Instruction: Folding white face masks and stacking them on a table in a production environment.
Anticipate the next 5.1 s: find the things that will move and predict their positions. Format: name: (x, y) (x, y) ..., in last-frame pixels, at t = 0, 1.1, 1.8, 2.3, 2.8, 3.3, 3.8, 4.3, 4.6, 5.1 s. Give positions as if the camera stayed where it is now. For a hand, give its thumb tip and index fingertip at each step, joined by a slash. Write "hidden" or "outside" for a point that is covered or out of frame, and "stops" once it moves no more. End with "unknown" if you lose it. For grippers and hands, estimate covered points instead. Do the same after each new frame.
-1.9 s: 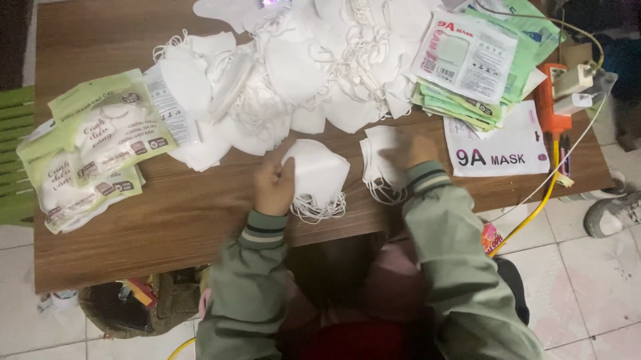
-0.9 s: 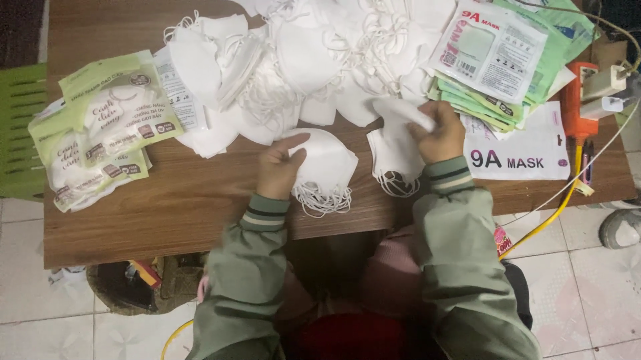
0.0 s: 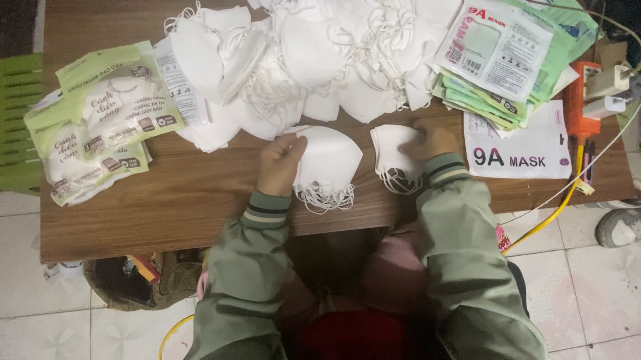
white folded mask: (398, 149) (343, 156) (332, 158) (332, 158) (330, 158) hidden hidden hidden hidden hidden
white folded mask: hidden hidden (392, 148) (392, 148) (386, 138) (341, 160) (331, 151) (325, 148) (324, 150) hidden
white folded mask: hidden hidden hidden hidden hidden (388, 145) (388, 145) (383, 151) (381, 140) (330, 161)
left hand: (305, 135)/(306, 134) (310, 138)/(313, 137) (308, 140)/(312, 140) (307, 141)/(311, 141) (309, 141)/(310, 141) (314, 141)/(318, 137) (306, 136)/(309, 130) (299, 133)/(301, 127) (301, 134)/(304, 129) (318, 140)/(320, 134)
right hand: (403, 144)/(414, 127) (357, 142)/(362, 139) (400, 145)/(407, 132) (401, 147)/(413, 132) (388, 139)/(398, 128) (346, 159)/(352, 151) (376, 141)/(385, 128) (402, 135)/(405, 130) (406, 119)/(412, 117) (350, 142)/(353, 140)

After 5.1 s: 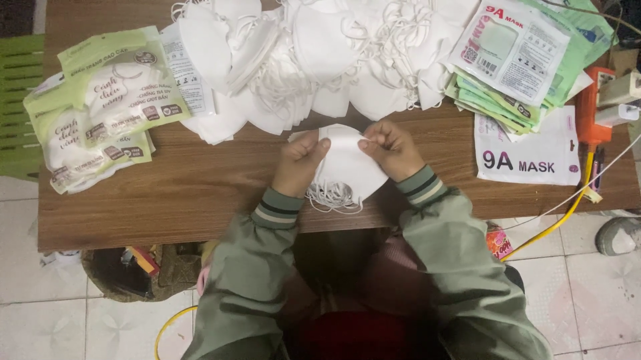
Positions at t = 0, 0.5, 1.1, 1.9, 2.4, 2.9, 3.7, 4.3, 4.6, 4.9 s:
stack of white masks: (332, 186) (332, 186) (356, 159) (415, 158) (431, 156) stops
small bunch of white masks: (339, 160) (336, 156) (297, 126) (325, 149) (329, 143) (342, 158) (336, 154) (342, 159) stops
white folded mask: (350, 162) (338, 155) (285, 125) (329, 155) hidden hidden hidden hidden hidden hidden
white folded mask: hidden hidden hidden (410, 143) (380, 148) (345, 156) (338, 152) hidden hidden hidden
white folded mask: hidden hidden hidden hidden hidden hidden (399, 143) (351, 160) (346, 155) (347, 155)
white folded mask: hidden hidden hidden hidden hidden hidden hidden (430, 147) (405, 145) (402, 145)
left hand: (328, 138)/(330, 131) (323, 135)/(321, 127) (268, 124)/(259, 104) (317, 138)/(316, 130) (327, 127)/(325, 124) (329, 138)/(332, 139) (325, 134)/(326, 134) (338, 139)/(340, 138) (329, 138)/(332, 138) (329, 139)/(333, 139)
right hand: (359, 141)/(363, 139) (359, 134)/(362, 133) (357, 188)/(351, 164) (413, 148)/(421, 127) (385, 137)/(394, 123) (392, 131)/(396, 128) (407, 123)/(413, 118) (355, 141)/(361, 136) (407, 136)/(418, 120) (413, 143)/(422, 124)

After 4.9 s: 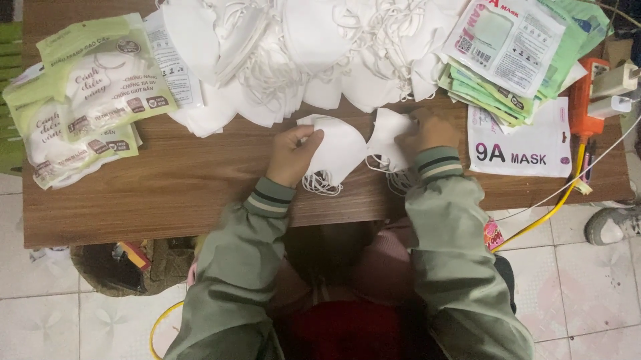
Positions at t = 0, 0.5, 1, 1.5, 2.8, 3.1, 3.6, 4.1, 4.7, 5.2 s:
small bunch of white masks: (335, 150) (328, 146) (333, 156) (336, 153) (331, 154) (334, 154) (332, 142) (323, 138) (328, 149) (332, 160)
white folded mask: (394, 138) (388, 139) (344, 157) (339, 152) hidden hidden hidden hidden hidden hidden
white folded mask: hidden hidden (422, 140) (403, 141) (349, 149) (343, 151) (333, 140) (323, 136) hidden hidden
white folded mask: hidden hidden hidden hidden (386, 178) (386, 178) (378, 171) (378, 145) (372, 169) (348, 164)
left hand: (320, 132)/(324, 132) (315, 126)/(319, 126) (328, 134)/(330, 133) (324, 133)/(326, 131) (322, 130)/(325, 128) (328, 130)/(329, 129) (313, 123)/(315, 123) (303, 117)/(303, 116) (321, 131)/(322, 128) (327, 137)/(330, 134)
right hand: (405, 136)/(414, 116) (401, 120)/(403, 116) (347, 141)/(349, 137) (408, 131)/(416, 110) (361, 136)/(365, 133) (351, 139)/(356, 136) (362, 153)/(383, 129) (396, 127)/(398, 121) (368, 157)/(365, 152) (353, 143)/(352, 140)

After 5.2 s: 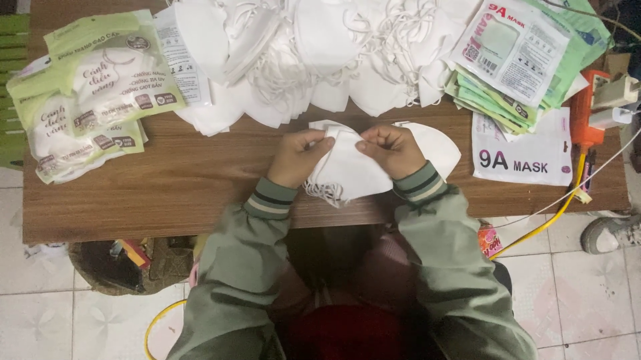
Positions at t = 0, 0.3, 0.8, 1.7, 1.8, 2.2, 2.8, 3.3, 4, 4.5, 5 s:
small bunch of white masks: (338, 162) (339, 164) (341, 160) (346, 162) (346, 162) (340, 161) (337, 159) (336, 162) (336, 149) (336, 157) (334, 155)
white folded mask: (433, 147) (433, 147) (408, 147) (350, 160) (350, 160) (344, 160) hidden hidden hidden hidden hidden
white folded mask: hidden hidden hidden (415, 149) (415, 149) (414, 149) (406, 148) (355, 164) (337, 147) (338, 155) hidden
left hand: (333, 139)/(336, 137) (336, 142)/(340, 143) (335, 141)/(336, 139) (335, 140)/(337, 137) (335, 140)/(336, 137) (334, 141)/(334, 139) (328, 132)/(325, 130) (339, 137)/(342, 136) (318, 133)/(313, 104) (328, 144)/(339, 139) (326, 140)/(336, 134)
right hand: (359, 146)/(358, 143) (355, 146)/(355, 144) (398, 130)/(405, 120) (417, 147)/(431, 129) (417, 148)/(432, 128) (419, 148)/(431, 132) (415, 129)/(424, 124) (363, 144)/(367, 137) (399, 141)/(413, 126) (419, 145)/(426, 131) (407, 131)/(418, 125)

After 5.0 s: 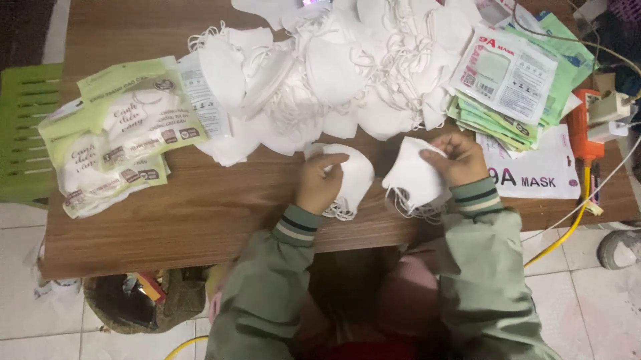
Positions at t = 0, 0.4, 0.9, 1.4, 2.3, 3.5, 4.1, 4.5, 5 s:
small bunch of white masks: (350, 178) (344, 183) (324, 167) (333, 159) (336, 182) (346, 187) (342, 171) stops
white folded mask: (415, 172) (352, 183) (325, 164) (337, 158) (339, 180) hidden hidden hidden hidden
white folded mask: hidden hidden hidden (416, 164) (414, 176) (367, 186) (345, 168) stops
left hand: (341, 165)/(350, 158) (349, 162)/(346, 162) (303, 150)/(295, 151) (309, 139)/(311, 143) (334, 158)/(322, 156) (357, 164)/(350, 162) (332, 152)/(324, 151) (331, 152)/(323, 150) (327, 152)/(318, 150)
right hand: (418, 152)/(428, 146) (351, 162)/(357, 157) (394, 141)/(397, 135) (413, 164)/(422, 148) (414, 164)/(412, 156) (367, 175)/(370, 167) (398, 177)/(404, 148) (397, 177)/(392, 153) (404, 167)/(408, 154)

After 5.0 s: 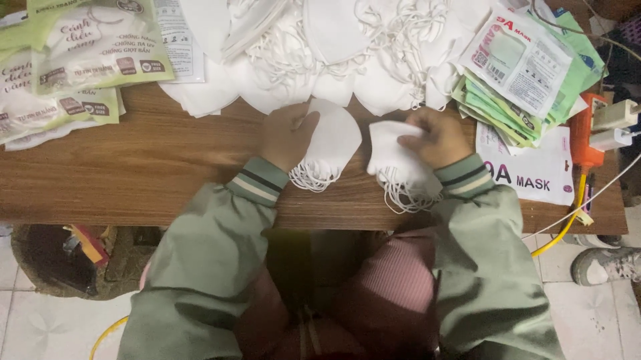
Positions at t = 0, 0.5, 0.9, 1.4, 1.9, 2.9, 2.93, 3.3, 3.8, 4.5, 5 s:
small bunch of white masks: (330, 140) (332, 149) (336, 129) (305, 88) (306, 108) (322, 137) (322, 137) (329, 137) (327, 137) (323, 136) (323, 147)
thin stack of white masks: hidden hidden hidden (310, 158) (388, 131) (401, 155) stops
white folded mask: (398, 148) (358, 149) (339, 125) (305, 85) (306, 106) hidden hidden hidden hidden hidden hidden
white folded mask: hidden hidden hidden hidden (386, 126) (354, 133) (351, 135) (332, 134) (330, 134) (325, 133) hidden
white folded mask: hidden hidden hidden hidden hidden hidden hidden (379, 131) (379, 128) (384, 117) (354, 141)
left hand: (317, 112)/(307, 112) (342, 123)/(340, 125) (322, 104)/(311, 97) (268, 70)/(275, 61) (279, 86)/(279, 73) (324, 106)/(319, 101) (328, 109)/(322, 103) (324, 109)/(319, 112) (320, 106)/(318, 110) (306, 110)/(308, 87) (324, 108)/(324, 104)
right hand: (401, 144)/(407, 131) (366, 142)/(371, 131) (361, 122)/(366, 116) (314, 152)/(325, 116) (384, 145)/(398, 104) (370, 112)/(374, 107) (365, 113)/(368, 110) (371, 120)/(373, 112) (382, 141)/(393, 116) (384, 118)/(396, 102) (364, 126)/(365, 119)

